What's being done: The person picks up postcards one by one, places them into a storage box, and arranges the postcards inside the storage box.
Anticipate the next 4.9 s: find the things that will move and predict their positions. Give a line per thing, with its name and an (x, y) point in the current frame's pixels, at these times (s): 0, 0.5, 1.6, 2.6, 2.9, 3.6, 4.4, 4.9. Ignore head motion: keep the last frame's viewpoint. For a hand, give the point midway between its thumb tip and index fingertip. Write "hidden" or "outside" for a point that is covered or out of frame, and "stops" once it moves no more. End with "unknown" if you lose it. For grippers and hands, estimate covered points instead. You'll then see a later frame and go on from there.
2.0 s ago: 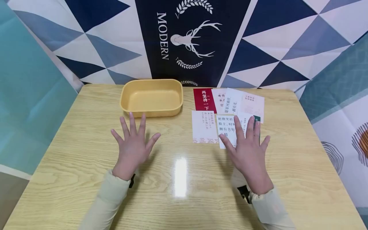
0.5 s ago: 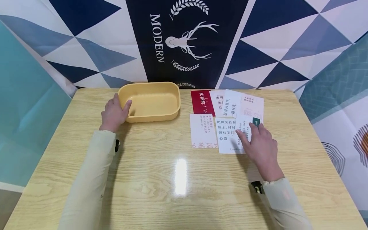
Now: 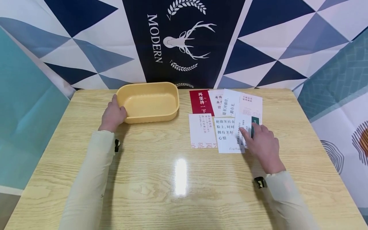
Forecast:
white postcard with green stripe: (247, 131) (247, 131) (248, 132) (249, 130) (246, 126) (246, 121) (226, 113) (217, 111)
right hand: (254, 127) (258, 133) (255, 140) (261, 134) (265, 125) (267, 118) (246, 106) (235, 102)

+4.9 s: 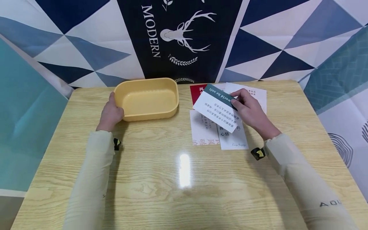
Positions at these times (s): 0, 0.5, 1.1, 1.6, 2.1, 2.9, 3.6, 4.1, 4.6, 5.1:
white postcard with green stripe: (219, 107) (203, 102) (190, 97) (181, 95) (176, 94) (163, 92) (155, 93) (150, 94) (150, 97) (149, 100)
right hand: (238, 97) (219, 90) (204, 85) (193, 81) (189, 80) (173, 78) (165, 79) (159, 80) (157, 84) (156, 87)

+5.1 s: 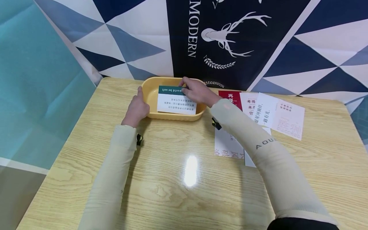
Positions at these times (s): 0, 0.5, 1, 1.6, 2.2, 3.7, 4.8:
white postcard with green stripe: (177, 100) (177, 103) (177, 106) stops
right hand: (186, 88) (185, 92) (184, 94) (184, 97) (185, 99) (190, 98) (218, 90)

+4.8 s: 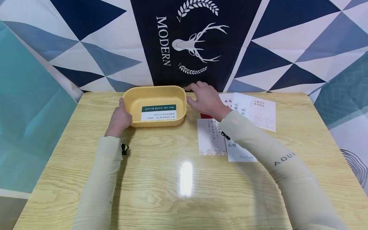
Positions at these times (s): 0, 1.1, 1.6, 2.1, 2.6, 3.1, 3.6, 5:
right hand: (194, 93) (242, 106) (252, 113) (256, 122) (254, 129) (252, 140) (249, 141) (256, 130)

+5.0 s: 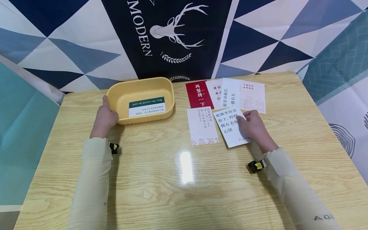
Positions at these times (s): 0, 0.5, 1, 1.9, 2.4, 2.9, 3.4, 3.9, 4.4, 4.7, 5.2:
white postcard with large teal characters: (233, 127) (234, 126) (234, 124) (230, 116) (223, 113) (214, 111) (207, 109) (199, 107) (191, 102) (187, 101) (178, 97)
right hand: (247, 116) (251, 112) (251, 109) (242, 100) (233, 95) (222, 92) (212, 91) (203, 89) (193, 85) (187, 84) (177, 81)

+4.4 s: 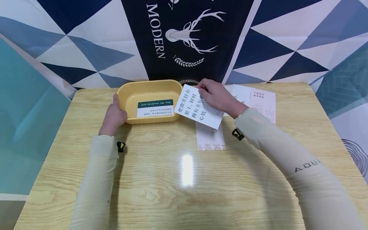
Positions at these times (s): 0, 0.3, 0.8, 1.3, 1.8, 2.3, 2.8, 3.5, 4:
white postcard with large teal characters: (201, 107) (197, 105) (188, 101) (184, 99) (176, 97) (170, 96) (163, 96) (159, 94) (158, 97)
right hand: (204, 90) (199, 88) (189, 84) (184, 83) (175, 81) (170, 80) (162, 80) (156, 79) (155, 82)

